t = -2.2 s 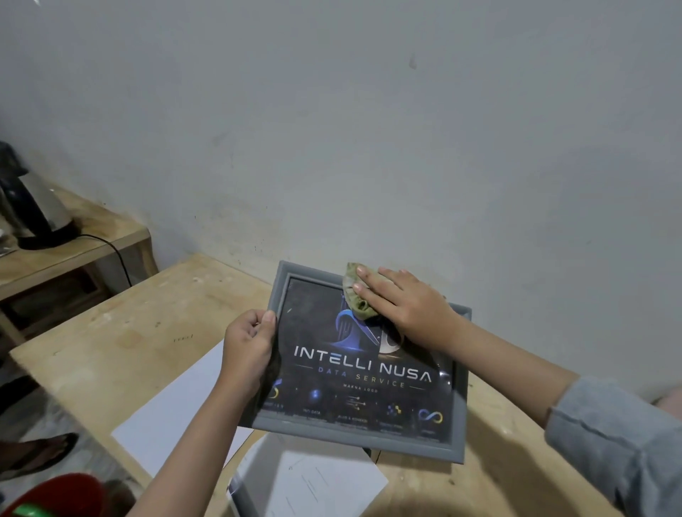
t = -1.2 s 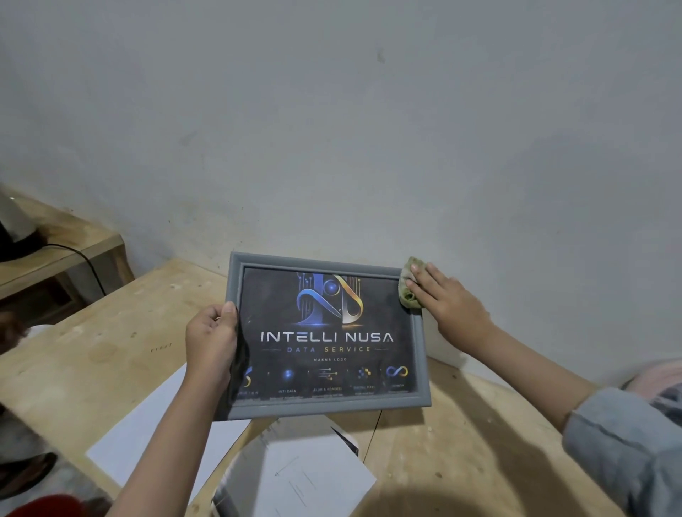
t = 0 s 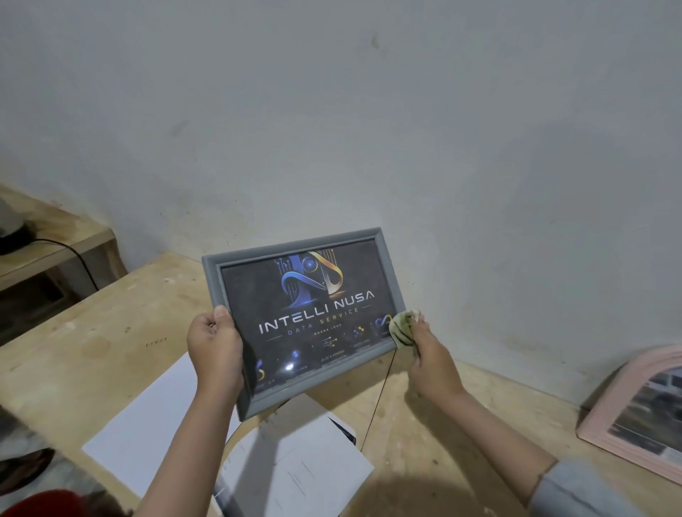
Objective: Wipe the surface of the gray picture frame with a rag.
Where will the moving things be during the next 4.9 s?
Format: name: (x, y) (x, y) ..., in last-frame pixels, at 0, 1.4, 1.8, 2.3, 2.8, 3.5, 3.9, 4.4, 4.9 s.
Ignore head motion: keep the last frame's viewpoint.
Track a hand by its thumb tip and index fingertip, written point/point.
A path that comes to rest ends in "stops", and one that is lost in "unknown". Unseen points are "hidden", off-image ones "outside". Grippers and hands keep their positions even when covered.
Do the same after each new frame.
gray rectangular picture frame: (312, 317) (296, 320) (332, 343) (321, 347) (318, 339) (235, 348) (217, 358) (245, 347) (419, 341)
green rag: (403, 329) (310, 382) (259, 282) (257, 351) (276, 426) (351, 359) (325, 329) hidden hidden
left hand: (217, 305)/(232, 318) (215, 328)/(223, 341) (250, 323)/(257, 338) (226, 323)/(261, 325) (214, 329)/(241, 340) (130, 354)/(152, 372) (107, 362)/(127, 379) (140, 337)/(155, 350) (345, 309)/(342, 291)
right hand: (424, 356)/(410, 314) (318, 365)/(304, 354) (297, 313)/(254, 268) (296, 380)/(247, 347) (323, 443)/(264, 431) (373, 366)/(347, 352) (344, 337)/(323, 322) (337, 318)/(337, 304) (482, 360)/(502, 337)

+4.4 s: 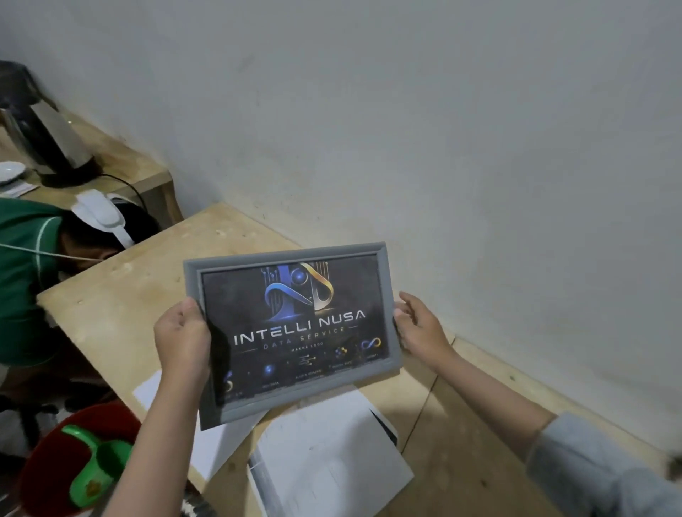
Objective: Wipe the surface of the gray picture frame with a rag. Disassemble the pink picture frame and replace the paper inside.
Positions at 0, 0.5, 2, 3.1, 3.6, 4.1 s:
gray rectangular picture frame: (295, 330) (498, 363) (582, 380) stops
left hand: (189, 304)/(203, 319) (411, 307)/(409, 283) outside outside outside outside
right hand: (396, 310)/(397, 293) (576, 399)/(609, 377) outside outside outside outside

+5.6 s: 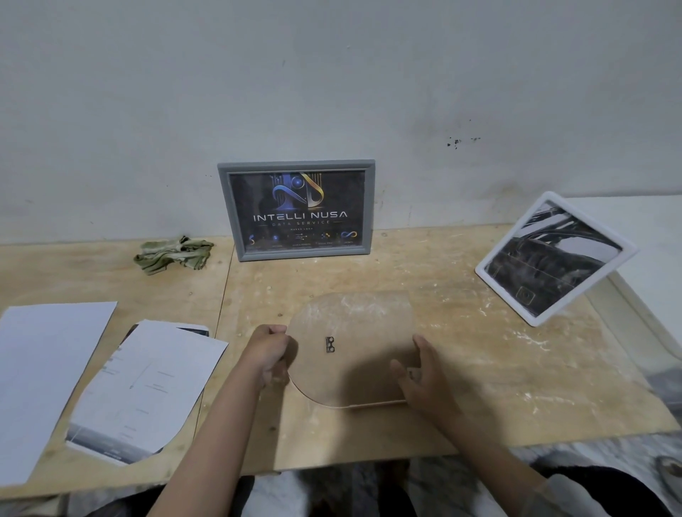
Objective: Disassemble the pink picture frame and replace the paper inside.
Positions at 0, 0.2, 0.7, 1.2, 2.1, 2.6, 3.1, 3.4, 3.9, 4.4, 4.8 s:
pink arched picture frame: (350, 354) (370, 356) stops
brown arched backing board: (351, 348) (350, 341) (482, 378) (527, 378) (535, 382) stops
car dashboard print marked ADVANCED: hidden hidden (351, 347) (351, 347) (361, 351) (359, 350) (355, 336) (289, 342) (97, 392) (19, 401) (28, 396)
left hand: (287, 346)/(290, 333) (287, 321)/(285, 318) (446, 355)/(433, 360) (521, 400)/(477, 360) (339, 363)/(320, 351) (327, 356)/(311, 333) (305, 351)/(301, 324) (242, 370)/(224, 354) (29, 429)/(15, 443) outside (3, 421)/outside
right hand: (391, 362)/(412, 336) (396, 352)/(416, 329) (522, 383)/(543, 370) (549, 388)/(578, 368) (400, 359)/(405, 332) (382, 361)/(396, 337) (393, 334)/(407, 308) (326, 320)/(332, 294) (97, 346)/(101, 316) (1, 354)/(8, 332) (35, 346)/(35, 328)

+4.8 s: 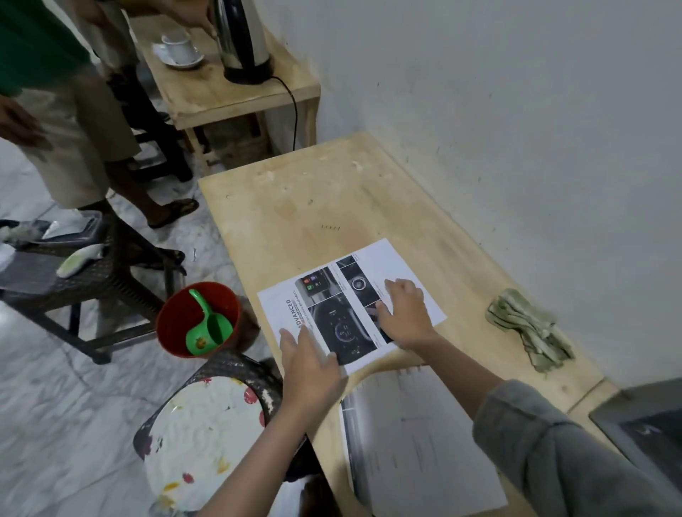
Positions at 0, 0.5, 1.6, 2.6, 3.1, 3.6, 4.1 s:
pickup truck print with white back: (416, 446) (405, 440) (476, 479) outside outside outside outside
left hand: (331, 349)/(307, 321) (355, 420)/(348, 421) (421, 443)/(421, 412) outside outside outside outside
right hand: (380, 301)/(388, 281) (436, 416)/(445, 406) (548, 499)/(579, 476) outside outside outside unknown

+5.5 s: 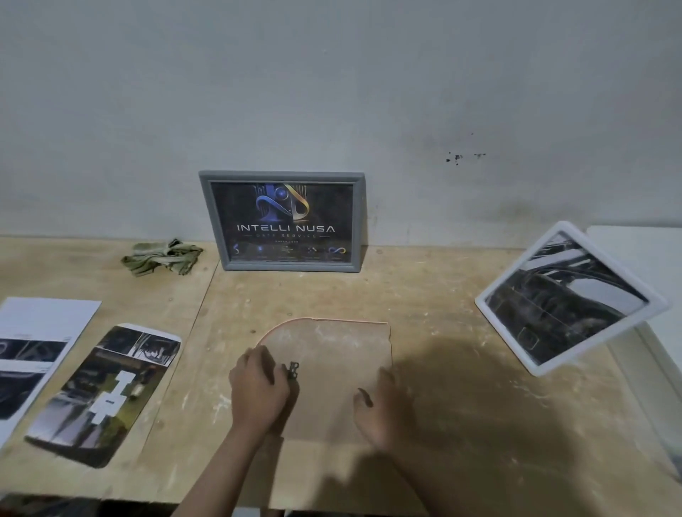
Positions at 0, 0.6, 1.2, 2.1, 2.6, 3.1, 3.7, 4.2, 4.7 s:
pink arched picture frame: (322, 375) (322, 375) (322, 375) (322, 375) (322, 375) (322, 375) (322, 375) (330, 382) (321, 357)
brown arched backing board: (323, 381) (322, 376) (330, 380) (333, 382) (335, 381) (336, 382) (338, 382) (332, 383) (322, 357)
left hand: (279, 367)/(269, 365) (275, 375)/(263, 360) (321, 418)/(317, 339) (279, 426)/(295, 335) (299, 438)/(295, 336) (326, 428)/(286, 340) (326, 431)/(293, 337) (328, 418)/(268, 354) (259, 336)/(261, 338)
right hand: (362, 388)/(375, 379) (349, 410)/(376, 365) (377, 418)/(363, 331) (389, 420)/(376, 332) (390, 420)/(377, 336) (388, 428)/(392, 356) (389, 417)/(374, 328) (383, 421)/(389, 343) (357, 372)/(373, 327)

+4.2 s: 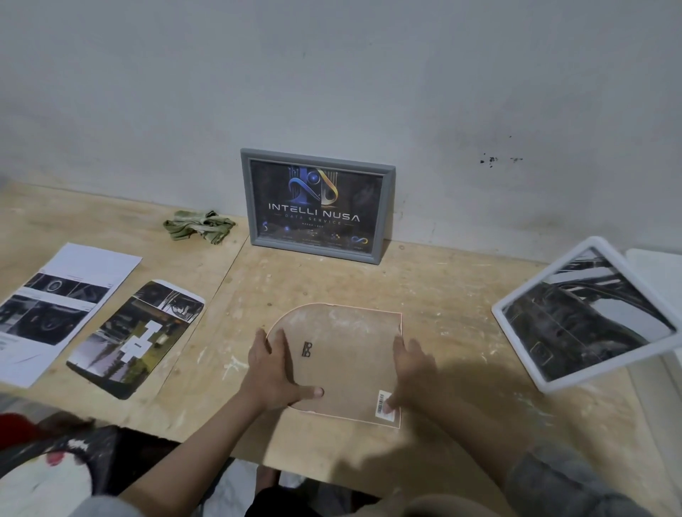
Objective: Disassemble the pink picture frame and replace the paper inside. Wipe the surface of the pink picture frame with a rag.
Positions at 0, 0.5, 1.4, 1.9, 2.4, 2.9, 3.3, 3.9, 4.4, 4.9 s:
green rag: (199, 226) (199, 226) (199, 226) (201, 225) (202, 224) (177, 203) (133, 199) (148, 183) (182, 246) (173, 140)
pink arched picture frame: (335, 362) (329, 336) (266, 260) (176, 274) (106, 259) (90, 264) (84, 227) (103, 210) (102, 185) (156, 201)
brown arched backing board: (336, 362) (329, 334) hidden hidden hidden hidden hidden hidden hidden hidden
pickup truck print with white back: hidden hidden (262, 256) (168, 268) (96, 251) (79, 257) (71, 220) (90, 206) (89, 180) (144, 199)
left hand: (327, 394)/(280, 327) (274, 307)/(276, 309) (206, 280)/(224, 287) (103, 278)/(122, 300) (31, 265)/(56, 291) (13, 272)/(42, 303) outside/(28, 262) (26, 207)/(42, 237) (23, 189)/(46, 219) (79, 182)/(90, 214)
right hand: (380, 408)/(397, 336) (360, 354)/(383, 316) (317, 242)/(309, 260) (219, 247)/(216, 268) (179, 229)/(186, 218) (166, 197)/(161, 195) (140, 210)/(104, 182) (133, 176)/(112, 163) (161, 238)/(149, 237) (157, 151)/(139, 115)

